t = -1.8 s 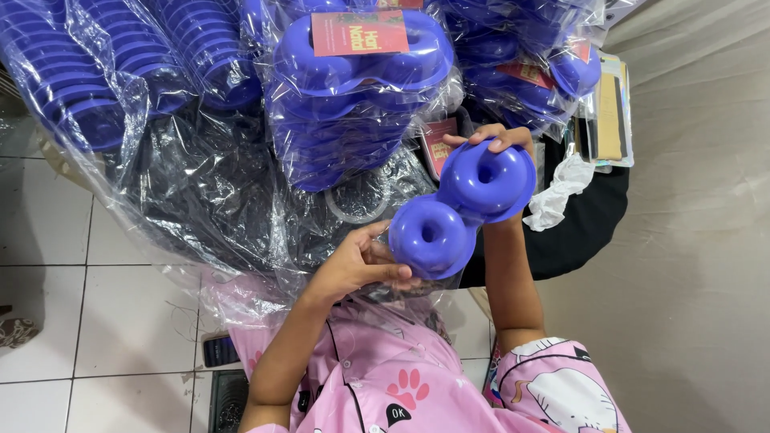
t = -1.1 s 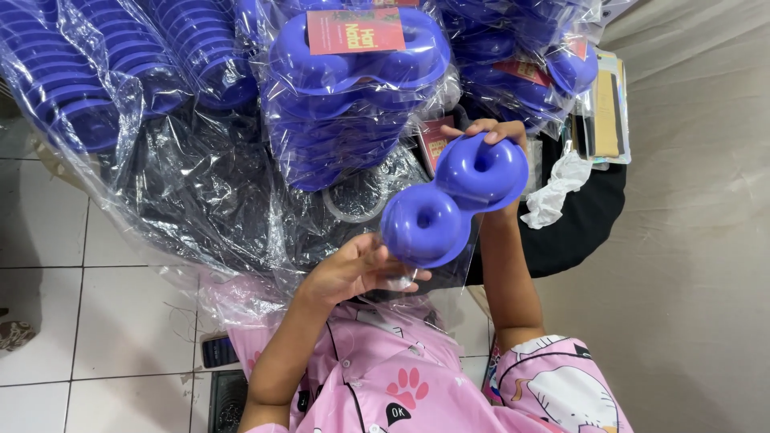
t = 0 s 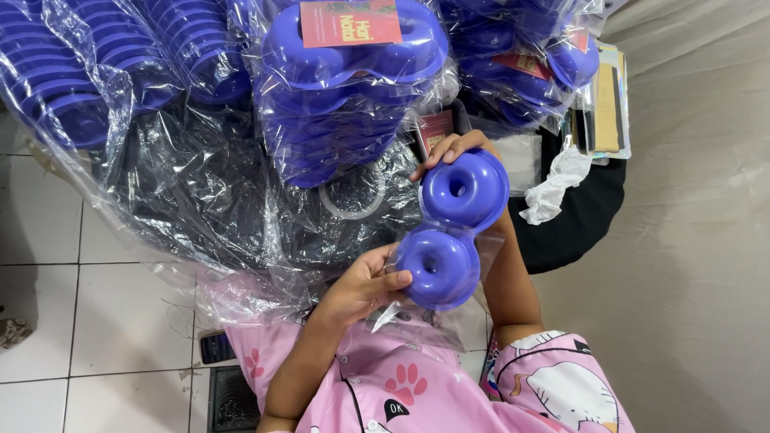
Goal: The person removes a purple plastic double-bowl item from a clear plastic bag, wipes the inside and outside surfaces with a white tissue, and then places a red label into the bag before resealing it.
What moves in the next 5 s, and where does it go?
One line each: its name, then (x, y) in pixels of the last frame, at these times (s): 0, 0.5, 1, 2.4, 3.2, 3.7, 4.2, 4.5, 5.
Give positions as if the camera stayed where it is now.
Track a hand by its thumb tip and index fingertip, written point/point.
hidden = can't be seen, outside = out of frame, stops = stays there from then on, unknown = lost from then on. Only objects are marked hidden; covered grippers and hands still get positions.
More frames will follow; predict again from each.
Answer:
purple plastic double-bowl mold: (450, 229) (434, 255) (412, 230) (390, 270) (404, 255) (406, 248) (400, 267) (399, 273) (371, 276)
small clear plastic bag: (436, 286) (430, 283) (411, 233) (393, 261) (409, 249) (410, 246) (407, 255) (408, 259) (390, 255)
left hand: (412, 274)/(424, 254) (405, 259)/(416, 230) (423, 286)/(401, 229) (412, 280)/(398, 209) (401, 304)/(403, 254) (394, 290)/(394, 239) (394, 278)/(397, 231) (395, 288)/(400, 236) (365, 293)/(359, 239)
right hand: (466, 199)/(452, 158) (444, 212)/(424, 197) (479, 195)/(464, 192) (427, 219)/(425, 219) (497, 269)/(455, 224) (460, 220)/(444, 215) (472, 218)/(457, 222) (456, 240)/(450, 236) (477, 164)/(481, 159)

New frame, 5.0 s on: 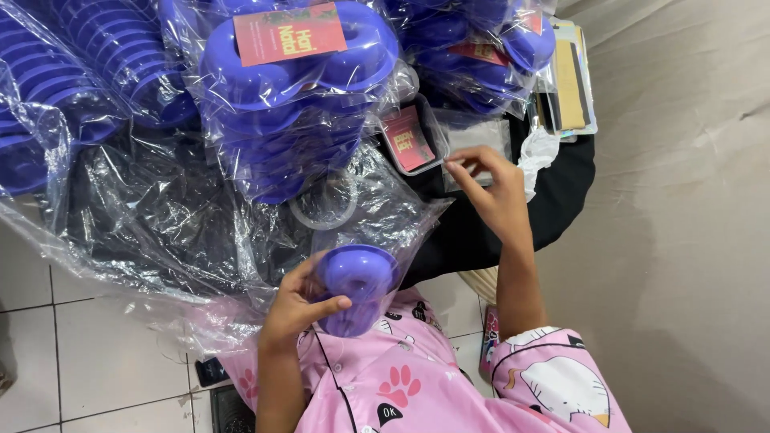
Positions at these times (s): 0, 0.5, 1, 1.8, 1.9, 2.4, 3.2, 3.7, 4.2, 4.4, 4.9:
red label card: (408, 140) (408, 140) (408, 140) (408, 140) (408, 140) (408, 140) (408, 140) (410, 145) (411, 146) (418, 155) (419, 156)
right hand: (446, 165)/(449, 159) (414, 179)/(409, 114) (415, 141)/(411, 124) (415, 138)/(421, 110) (411, 147)/(421, 108) (409, 148)/(422, 109) (411, 139)/(419, 114) (419, 130)/(407, 107) (431, 121)/(413, 115) (445, 143)/(426, 138) (448, 145)/(429, 142)

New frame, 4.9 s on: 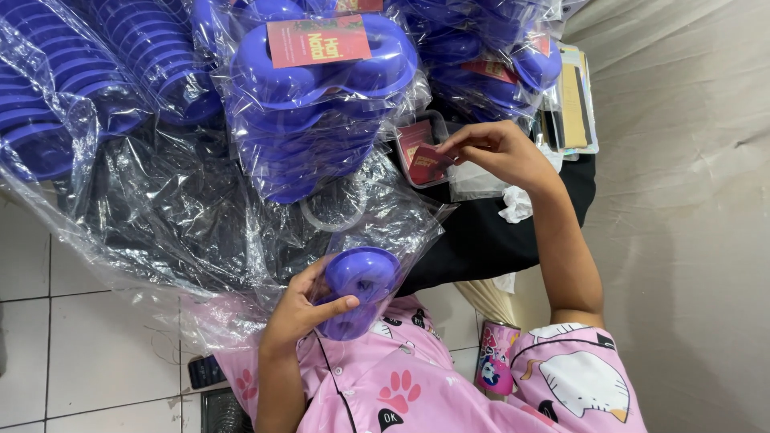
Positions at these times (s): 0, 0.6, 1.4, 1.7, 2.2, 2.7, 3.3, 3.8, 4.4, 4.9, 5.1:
purple plastic double-bowl mold: (357, 292) (357, 292) (356, 293) (359, 294) (369, 289) (383, 277) (387, 262) (411, 241) (429, 249) (431, 259) (430, 270)
small clear plastic bag: (373, 268) (373, 268) (378, 272) (385, 272) (394, 270) (406, 257) (403, 240) (415, 228) (433, 245) (433, 257) (431, 268)
red label card: (430, 162) (435, 150) (459, 214) (446, 217) (431, 245) (403, 271) (403, 268) (417, 249) hidden hidden hidden
left hand: (356, 305)/(351, 258) (356, 304)/(352, 257) (360, 304)/(363, 258) (364, 304)/(370, 259) (373, 298)/(378, 251) (384, 285)/(386, 238) (392, 281)/(382, 227) (387, 220)/(390, 197) (402, 248)/(399, 241) (403, 255)/(403, 244) (427, 292)/(411, 271)
right hand: (457, 153)/(440, 149) (450, 145)/(447, 131) (450, 203)/(416, 179) (467, 209)/(456, 199) (460, 219)/(449, 225) (417, 249)/(407, 242) (535, 178)/(464, 160) (461, 210)/(473, 204) (484, 236)/(488, 230) (477, 252)/(477, 252) (482, 265)/(482, 266)

